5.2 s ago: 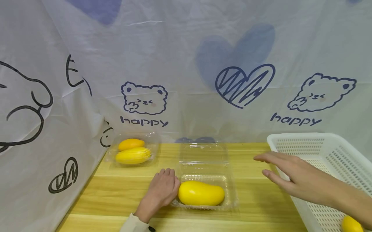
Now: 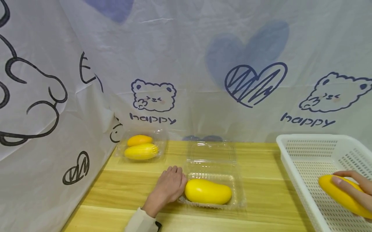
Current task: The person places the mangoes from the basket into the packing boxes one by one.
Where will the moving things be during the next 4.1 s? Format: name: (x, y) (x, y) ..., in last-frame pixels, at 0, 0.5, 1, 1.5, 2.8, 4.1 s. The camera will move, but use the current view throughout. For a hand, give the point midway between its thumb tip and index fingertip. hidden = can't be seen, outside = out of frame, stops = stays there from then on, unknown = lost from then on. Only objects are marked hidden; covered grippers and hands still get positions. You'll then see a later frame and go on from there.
orange-yellow mango: hidden (341, 184) (326, 177) (313, 172) (266, 158) (242, 165)

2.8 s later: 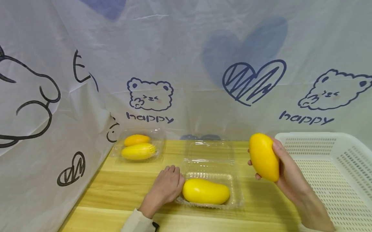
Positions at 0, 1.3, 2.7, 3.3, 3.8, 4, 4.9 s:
orange-yellow mango: (264, 157) (240, 165) (235, 164) (230, 163) (222, 163) (219, 165) (216, 175)
right hand: (260, 138) (235, 151) (234, 151) (225, 152) (217, 153) (214, 157) (212, 169)

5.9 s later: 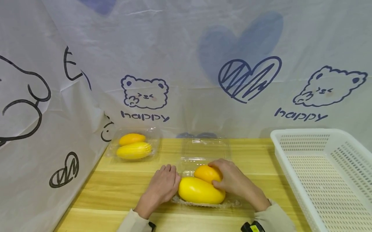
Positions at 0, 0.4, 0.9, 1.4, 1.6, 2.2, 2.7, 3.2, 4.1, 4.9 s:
yellow mango: (202, 191) (202, 191) (202, 191) (202, 191) (202, 191) (202, 191) (205, 193) (206, 192) (207, 181) (206, 170)
orange-yellow mango: (210, 175) (210, 174) (211, 176) (211, 176) (211, 176) (211, 176) (214, 177) (214, 176) (215, 167) (213, 157)
clear plastic clamshell box: (205, 177) (205, 177) (205, 177) (205, 177) (205, 176) (206, 176) (209, 174) (210, 173) (210, 166) (209, 161)
left hand: (176, 172) (176, 172) (176, 172) (175, 172) (176, 172) (176, 174) (178, 175) (178, 175) (180, 165) (181, 157)
right hand: (207, 170) (209, 168) (230, 148) (227, 153) (225, 153) (225, 153) (227, 150) (227, 147) (229, 142) (228, 147)

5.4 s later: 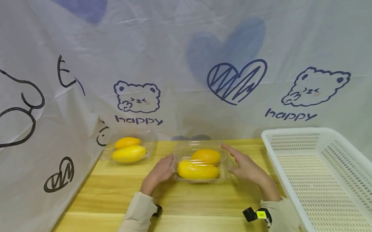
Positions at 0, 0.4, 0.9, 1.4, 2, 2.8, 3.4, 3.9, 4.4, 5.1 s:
left hand: (175, 157) (175, 163) (172, 169) (173, 170) (174, 170) (174, 169) (173, 169) (175, 168) (173, 168) (171, 167)
right hand: (222, 154) (222, 159) (219, 161) (215, 153) (188, 176) (175, 180) (175, 174) (175, 173) (173, 172) (172, 172)

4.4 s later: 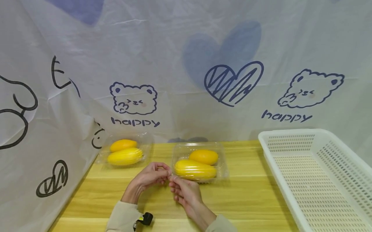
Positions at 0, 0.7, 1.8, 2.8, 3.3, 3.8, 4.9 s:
left hand: (170, 170) (168, 169) (168, 163) (179, 166) (198, 176) (212, 179) unknown
right hand: (171, 174) (169, 174) (190, 171) (222, 154) (221, 159) (221, 161) unknown

